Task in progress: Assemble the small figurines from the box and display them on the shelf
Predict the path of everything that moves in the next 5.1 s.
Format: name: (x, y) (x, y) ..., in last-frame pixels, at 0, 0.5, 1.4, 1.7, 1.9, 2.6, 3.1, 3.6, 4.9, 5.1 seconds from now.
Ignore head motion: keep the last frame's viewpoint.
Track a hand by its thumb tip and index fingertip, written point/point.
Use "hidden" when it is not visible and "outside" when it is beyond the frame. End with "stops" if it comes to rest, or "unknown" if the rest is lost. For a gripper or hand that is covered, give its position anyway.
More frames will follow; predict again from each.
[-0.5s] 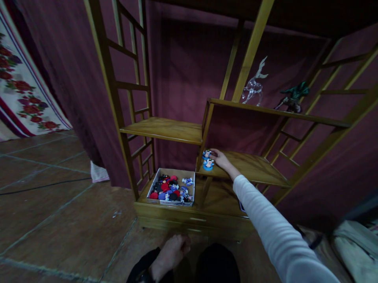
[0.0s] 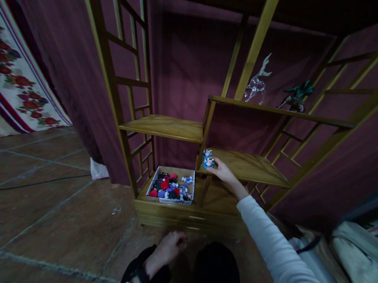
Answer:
round blue base: hidden hidden hidden hidden hidden hidden (175, 182) (160, 178) stops
left hand: (184, 245)/(187, 243) (181, 211)/(183, 210) (152, 177)/(151, 174) (151, 177)/(150, 173) (151, 177)/(150, 173) (153, 177)/(152, 173) (176, 181)/(175, 180) (161, 178)/(160, 176) stops
right hand: (208, 169)/(209, 159) (213, 170)/(215, 158) (177, 186)/(177, 182) (180, 182)/(180, 181) (175, 187)/(176, 189) (172, 188)/(173, 187) (179, 180)/(180, 182) (169, 193)/(170, 190) (166, 194)/(168, 190) (166, 198)/(164, 195)

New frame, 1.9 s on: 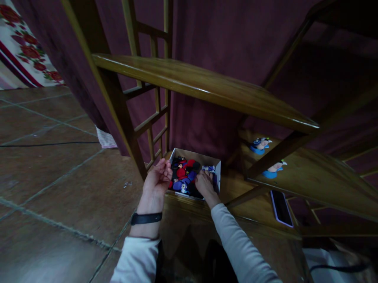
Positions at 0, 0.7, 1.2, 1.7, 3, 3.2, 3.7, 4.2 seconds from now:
round blue base: hidden hidden (200, 178) (178, 168) (177, 164) (179, 165) (173, 164) (162, 161)
left hand: (166, 166)/(164, 160) (169, 165)/(168, 160) (201, 177)/(199, 174) (179, 168)/(178, 166) (177, 167)/(175, 163) (177, 167)/(176, 164) (173, 167)/(171, 163) (161, 163)/(160, 158)
right hand: (195, 179)/(195, 180) (191, 179)/(193, 178) (206, 177)/(207, 178) (189, 187)/(189, 183) (185, 191)/(186, 183) (185, 195)/(181, 190) (214, 191)/(208, 193) (184, 173)/(177, 167)

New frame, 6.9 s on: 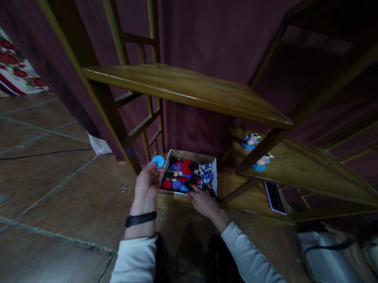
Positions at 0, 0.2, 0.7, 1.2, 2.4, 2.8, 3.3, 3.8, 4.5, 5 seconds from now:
left hand: (157, 165)/(155, 162) (158, 165)/(155, 162) (161, 165)/(159, 162) (160, 166)/(159, 163) (157, 165)/(155, 161) (155, 165)/(154, 161) (155, 165)/(154, 162) (154, 165)/(153, 162) stops
right hand: (191, 198)/(186, 196) (200, 190)/(195, 185) (184, 193)/(178, 187) (210, 184)/(203, 181) unknown

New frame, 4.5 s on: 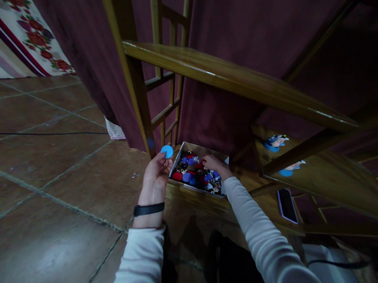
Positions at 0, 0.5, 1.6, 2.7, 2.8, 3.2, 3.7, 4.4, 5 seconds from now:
round blue base: (167, 152) (168, 152) (188, 161) (208, 174) (208, 174) (208, 177) (210, 179) (211, 187) (214, 192)
small black, white and blue figurine: hidden hidden (206, 165) (214, 167) (213, 168) (212, 172) (215, 173) (213, 177) (216, 181)
left hand: (166, 155)/(165, 151) (167, 155)/(166, 151) (188, 162)/(186, 159) (211, 170)/(206, 171) (210, 170)/(206, 172) (209, 173)/(205, 174) (210, 174)/(207, 172) (211, 180)/(208, 178) (215, 186)/(211, 184)
right hand: (204, 162)/(200, 165) (183, 178)/(178, 171) (204, 168)/(205, 165) (213, 171)/(214, 167) (212, 172)/(213, 168) (210, 176)/(210, 170) (213, 178)/(212, 170) (214, 183)/(211, 179) (220, 189)/(216, 181)

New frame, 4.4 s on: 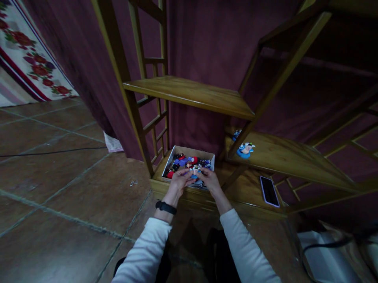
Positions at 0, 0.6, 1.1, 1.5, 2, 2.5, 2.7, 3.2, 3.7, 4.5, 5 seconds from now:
round blue base: (195, 177) (197, 179) (203, 201) (205, 211) (212, 205) (213, 203) (213, 202) (214, 205) (215, 205) (217, 208) (260, 205)
small black, white and blue figurine: (196, 169) (198, 171) (203, 193) (206, 204) (215, 199) (217, 199) (217, 198) (219, 201) (215, 199) (218, 203) (268, 200)
left hand: (194, 171)/(193, 171) (197, 175)/(194, 175) (206, 204)/(205, 199) (211, 213)/(208, 210) (213, 215)/(212, 205) (212, 213)/(212, 204) (213, 214)/(213, 203) (216, 214)/(217, 202) (220, 214)/(216, 206) (222, 212)/(217, 206) (230, 214)/(225, 200)
right hand: (196, 173)/(195, 171) (201, 176)/(200, 173) (211, 200)/(208, 195) (213, 211)/(211, 206) (217, 210)/(215, 203) (216, 209)/(216, 201) (217, 210)/(217, 203) (220, 213)/(219, 205) (223, 210)/(221, 203) (224, 215)/(224, 204) (275, 212)/(273, 202)

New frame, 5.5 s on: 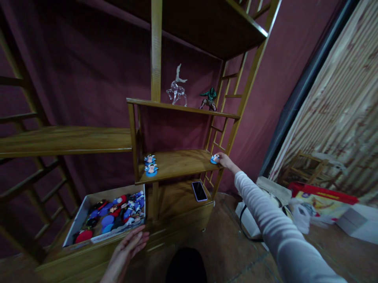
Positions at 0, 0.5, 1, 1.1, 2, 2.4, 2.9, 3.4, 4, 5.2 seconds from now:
round blue base: (108, 228) (108, 228) (108, 228) (108, 228) (108, 228) (108, 228) hidden hidden hidden (84, 218)
left hand: (143, 235)/(145, 227) (141, 233)/(144, 226) (138, 233)/(140, 228) (129, 234)/(128, 230) (74, 222)/(73, 218) (102, 231)/(103, 231) (105, 231)/(106, 227) (96, 230)/(98, 225) (101, 229)/(104, 220) (84, 217)/(88, 212)
right hand: (213, 161)/(215, 157) (214, 163)/(212, 158) (215, 161)/(212, 157) (214, 162)/(211, 158) (126, 218)/(121, 216) (131, 217)/(126, 212) (125, 221)/(124, 216) (124, 206)/(127, 204) (123, 213)/(126, 211) (130, 224)/(126, 225)

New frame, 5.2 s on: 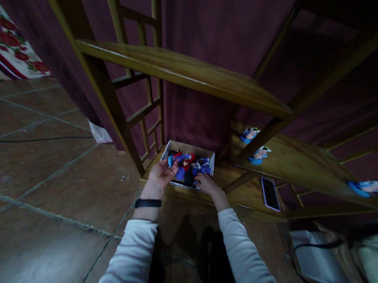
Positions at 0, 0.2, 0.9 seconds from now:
round blue base: (171, 161) (171, 163) (186, 168)
left hand: (170, 160)/(174, 157) (168, 158)/(176, 157) (183, 162)/(190, 162)
right hand: (197, 184)/(193, 181) (198, 185)/(193, 182) (205, 164)/(203, 162)

